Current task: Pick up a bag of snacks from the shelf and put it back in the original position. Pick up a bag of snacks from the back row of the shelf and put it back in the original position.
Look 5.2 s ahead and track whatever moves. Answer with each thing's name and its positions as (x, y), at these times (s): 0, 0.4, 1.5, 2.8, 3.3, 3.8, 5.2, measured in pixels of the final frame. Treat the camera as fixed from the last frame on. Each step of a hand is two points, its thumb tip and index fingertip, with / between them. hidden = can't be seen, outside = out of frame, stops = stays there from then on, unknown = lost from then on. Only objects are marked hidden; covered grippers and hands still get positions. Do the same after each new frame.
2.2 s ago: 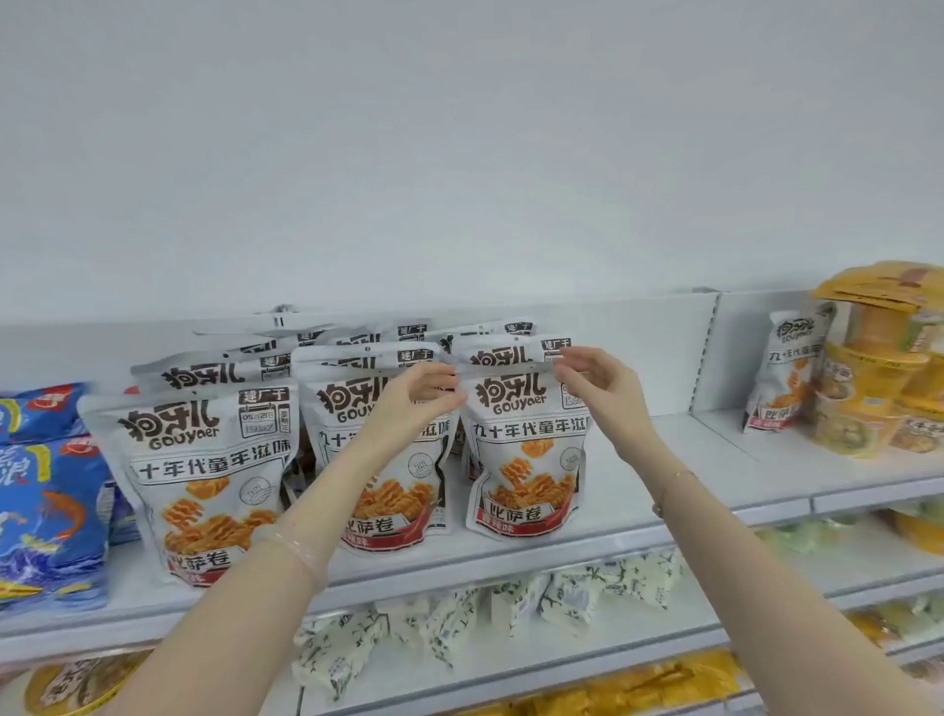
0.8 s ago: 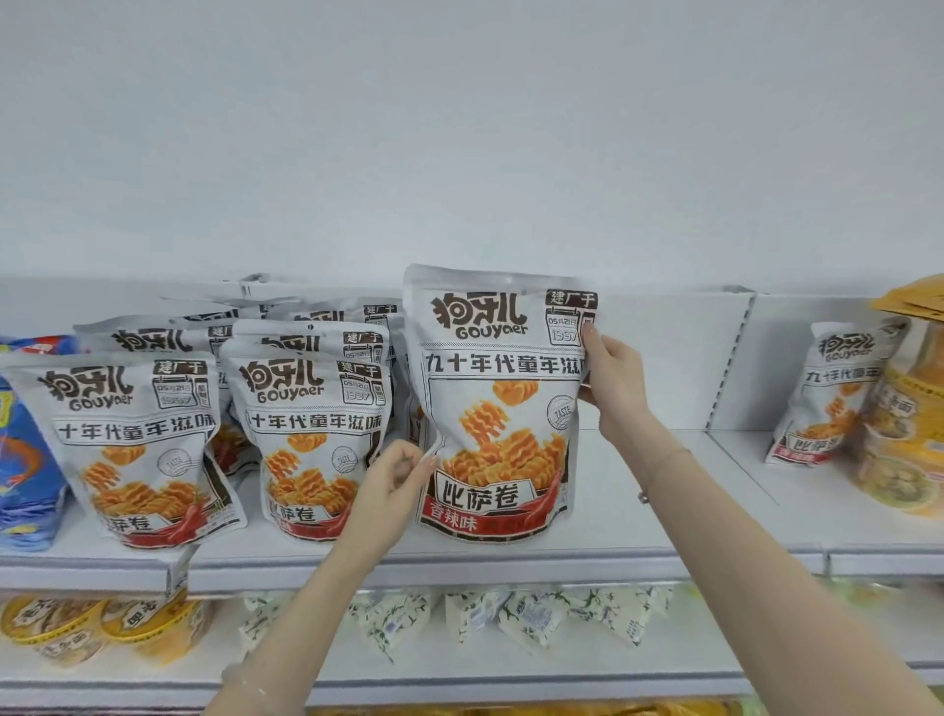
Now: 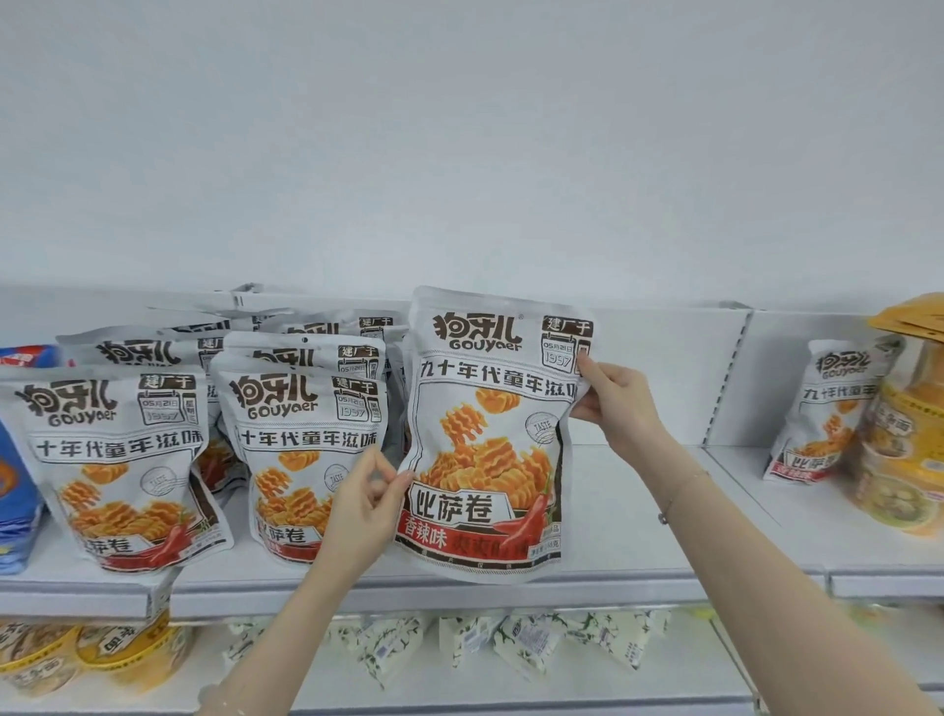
white pizza roll snack bag: (491, 435) (472, 450) (471, 468) stops
white pizza roll snack bag: (464, 348) (464, 348) (472, 363) (523, 250) (520, 235) (504, 251) (455, 341)
left hand: (407, 471)/(390, 489) (409, 488)/(400, 501) (395, 446)/(402, 465) (426, 250)/(454, 265) (432, 240)/(449, 262) (447, 224)/(430, 210) (416, 353)/(405, 353)
right hand: (578, 356)/(556, 373) (547, 387)/(525, 402) (519, 360)/(522, 357) (611, 197)/(604, 208) (597, 183)/(595, 185) (557, 215)/(550, 214) (504, 316)/(518, 308)

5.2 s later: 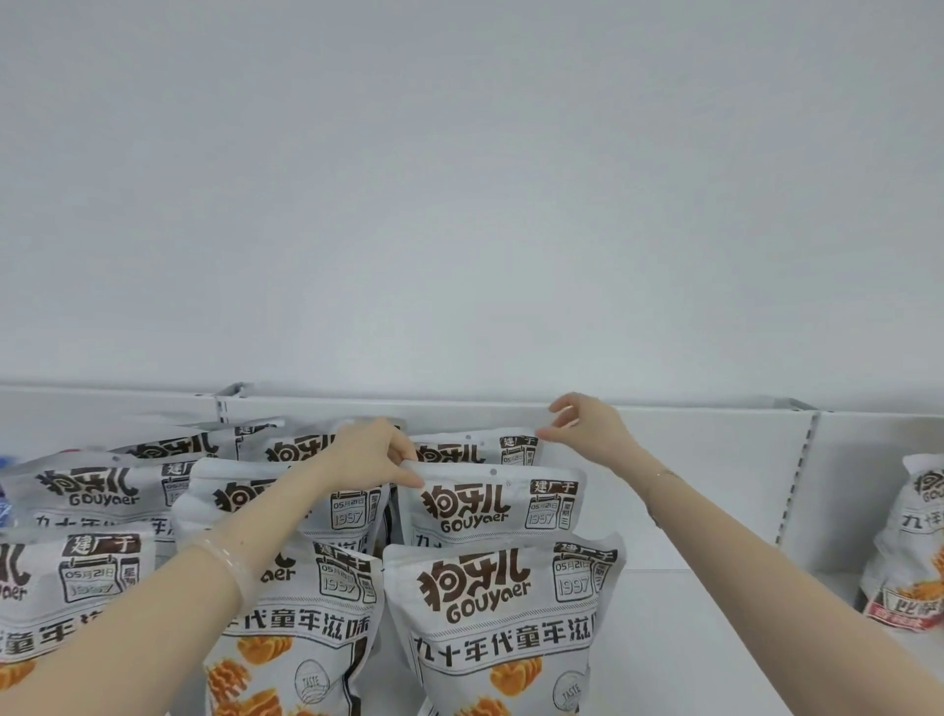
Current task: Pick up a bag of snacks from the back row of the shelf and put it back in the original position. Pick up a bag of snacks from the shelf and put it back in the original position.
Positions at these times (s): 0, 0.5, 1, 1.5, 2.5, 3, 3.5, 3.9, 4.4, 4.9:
white pizza roll snack bag: (472, 449) (467, 426) (565, 272) (595, 375) (536, 313) (514, 364) (496, 429) (488, 447) (483, 463) (483, 463)
white pizza roll snack bag: (288, 627) (288, 627) (288, 627) (288, 627) (288, 627) (288, 627) (288, 627) (288, 627) (288, 627) (269, 650)
left hand: (429, 485)/(415, 481) (414, 416)/(404, 413) (467, 318)/(453, 304) (437, 320)/(426, 357) (438, 300)/(433, 289) (441, 304)/(433, 304) (436, 412)/(424, 398) (423, 454)/(421, 432) (411, 434)/(404, 413) (284, 469)/(283, 452)
right hand: (534, 430)/(549, 418) (520, 400)/(531, 409) (665, 166)/(663, 195) (665, 242)/(643, 278) (622, 291)/(606, 302) (582, 358)/(573, 366) (559, 416)/(560, 417) (548, 453)/(559, 452) (526, 417)/(531, 411) (291, 580)/(350, 558)

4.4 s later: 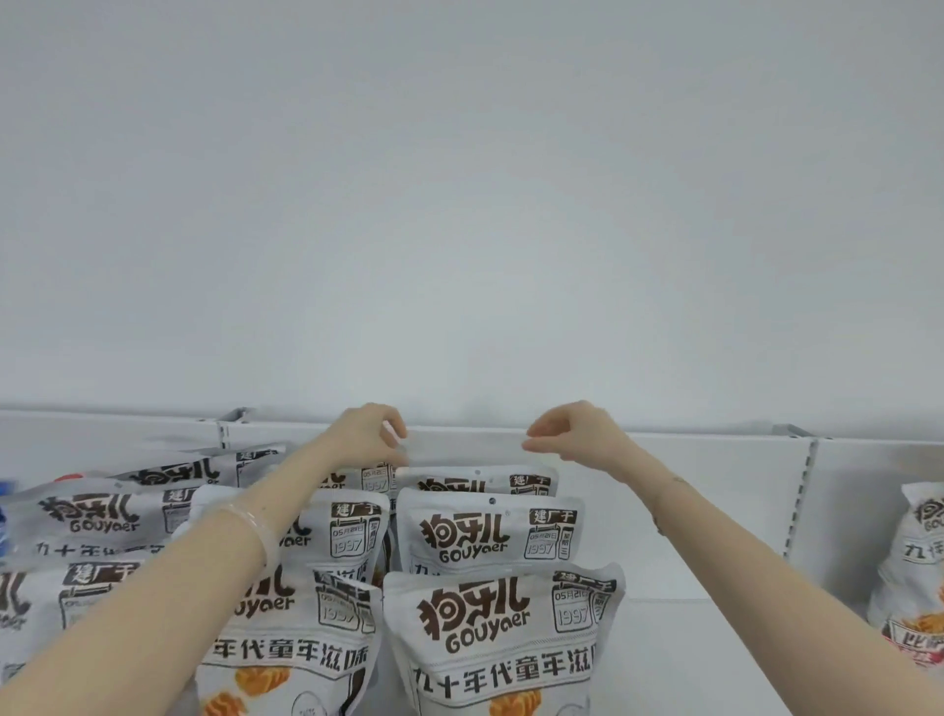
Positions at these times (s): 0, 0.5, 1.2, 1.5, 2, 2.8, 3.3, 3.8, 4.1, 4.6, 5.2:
white pizza roll snack bag: (288, 642) (252, 698) (280, 526) (266, 439) (276, 472) (274, 586) (278, 674) (287, 683) stops
white pizza roll snack bag: (325, 528) (325, 528) (325, 528) (325, 528) (325, 528) (325, 528) (325, 528) (325, 528) (285, 526) (277, 415) (273, 380)
left hand: (409, 462)/(403, 441) (283, 500)/(282, 483) (145, 535)/(172, 489) (135, 495)/(158, 467) (114, 491)/(64, 534) (133, 509)/(143, 460) (179, 587)/(144, 556) (181, 611)/(176, 577) (165, 511)/(171, 508) (159, 438)/(149, 407) (170, 394)/(145, 413)
right hand: (524, 446)/(529, 439) (288, 615)/(347, 592) (342, 421)/(385, 427) (334, 334)/(353, 328) (393, 392)/(368, 423) (354, 512)/(360, 489) (354, 583)/(373, 590) (311, 517)/(350, 526) (342, 515)/(365, 489) (341, 314)/(348, 317) (368, 341)/(356, 365)

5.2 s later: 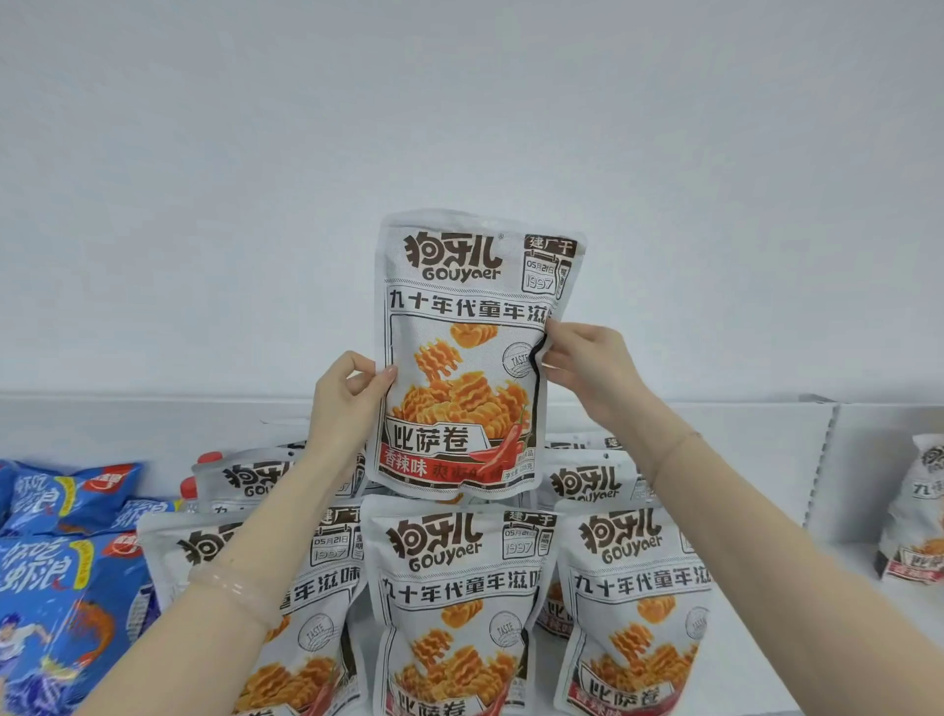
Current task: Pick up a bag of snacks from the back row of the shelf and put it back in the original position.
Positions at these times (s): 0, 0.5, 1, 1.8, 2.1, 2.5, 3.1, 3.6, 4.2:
white pizza roll snack bag: (465, 354) (466, 345) (451, 386) (448, 473) (448, 476) (451, 469) stops
white pizza roll snack bag: (446, 438) (446, 438) (446, 438) (446, 438) (446, 438) (446, 438) (443, 415) (475, 322) (472, 336)
left hand: (392, 366)/(380, 380) (389, 363)/(374, 378) (380, 324)/(364, 307) (387, 480)/(357, 484) (392, 483)/(367, 481) (407, 400)/(400, 399) (393, 412)/(380, 403) (398, 311)/(412, 313) (392, 310)/(401, 309)
right hand: (545, 321)/(532, 341) (548, 313)/(547, 345) (523, 356)/(511, 372) (522, 474)/(546, 454) (519, 486)/(532, 467) (476, 420)/(472, 395) (464, 362)/(465, 368) (546, 218)/(551, 217) (549, 332)/(556, 337)

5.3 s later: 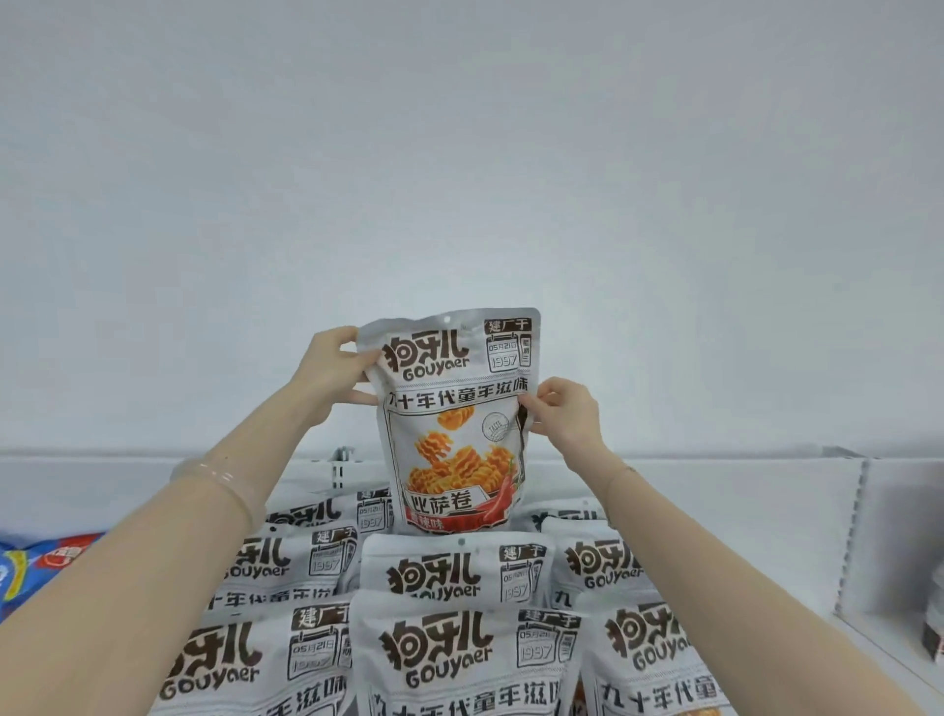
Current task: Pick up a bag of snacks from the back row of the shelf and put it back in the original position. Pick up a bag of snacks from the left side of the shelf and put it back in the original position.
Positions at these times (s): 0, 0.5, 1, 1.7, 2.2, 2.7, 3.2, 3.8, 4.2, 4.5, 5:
white pizza roll snack bag: (454, 421) (443, 423) (451, 488) (453, 513) (417, 523) stops
white pizza roll snack bag: (251, 661) (251, 661) (251, 661) (251, 661) outside (40, 699) (51, 624) (72, 642) (93, 637) (134, 697) outside
left hand: (377, 353)/(381, 348) (365, 353)/(374, 350) (384, 458)/(375, 463) (405, 494)/(394, 481) (241, 522)/(242, 526) (71, 626)/(85, 581) (37, 551)/(72, 609) (27, 592)/(56, 618) (41, 614)/(66, 617) (87, 676)/(106, 688) outside/(155, 680)
right hand: (520, 396)/(534, 407) (518, 392)/(519, 389) (513, 470)/(526, 470) (506, 488)/(497, 473) (273, 651)/(327, 617) (218, 526)/(258, 508) (246, 517)/(286, 542) (303, 541)/(283, 564) (262, 556)/(280, 543) (259, 595)/(327, 520) (310, 628)/(339, 603)

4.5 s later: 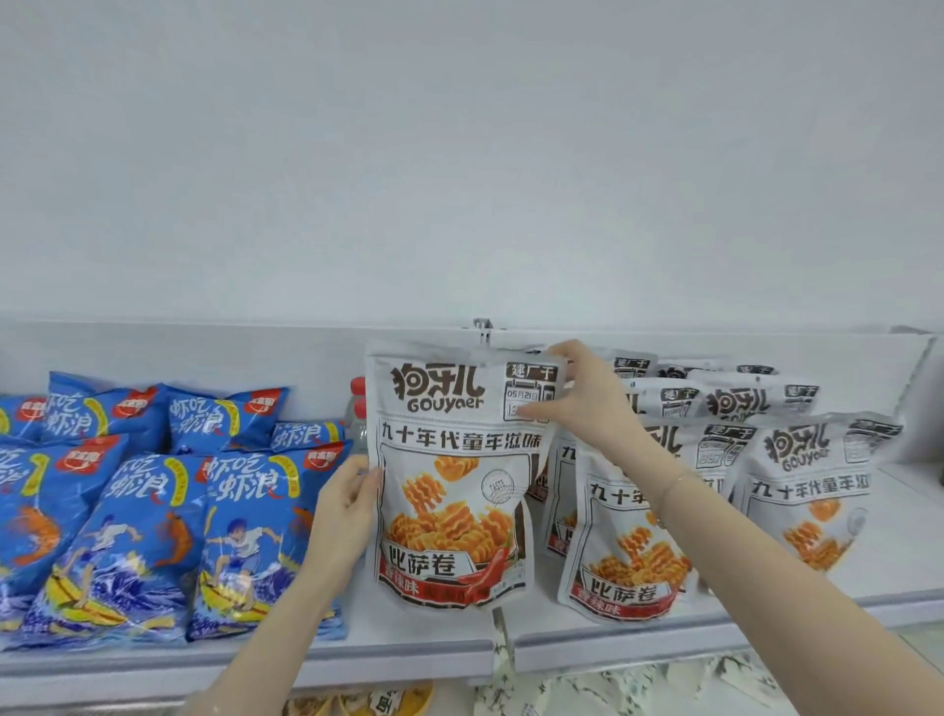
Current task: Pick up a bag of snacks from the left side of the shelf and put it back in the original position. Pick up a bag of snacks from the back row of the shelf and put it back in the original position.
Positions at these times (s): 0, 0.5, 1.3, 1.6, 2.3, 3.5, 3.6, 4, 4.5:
white pizza roll snack bag: (454, 472) (463, 507) (469, 497) stops
white pizza roll snack bag: (469, 398) (469, 398) (443, 385) (466, 338) (470, 308) (474, 314) (473, 325) (470, 319) (503, 210)
left hand: (378, 470)/(393, 479) (404, 510)/(414, 478) (390, 372)/(361, 354) (396, 361)/(374, 344) (405, 318)/(411, 338) (410, 321)/(421, 325) (408, 332)/(420, 332) (406, 327)/(416, 330) (431, 229)/(434, 240)
right hand: (513, 412)/(544, 360) (532, 443)/(566, 421) (488, 356)/(497, 354) (521, 261)/(532, 260) (537, 282)/(524, 298) (542, 292)/(533, 300) (539, 302)/(532, 310) (536, 282)/(520, 288) (533, 239)/(569, 189)

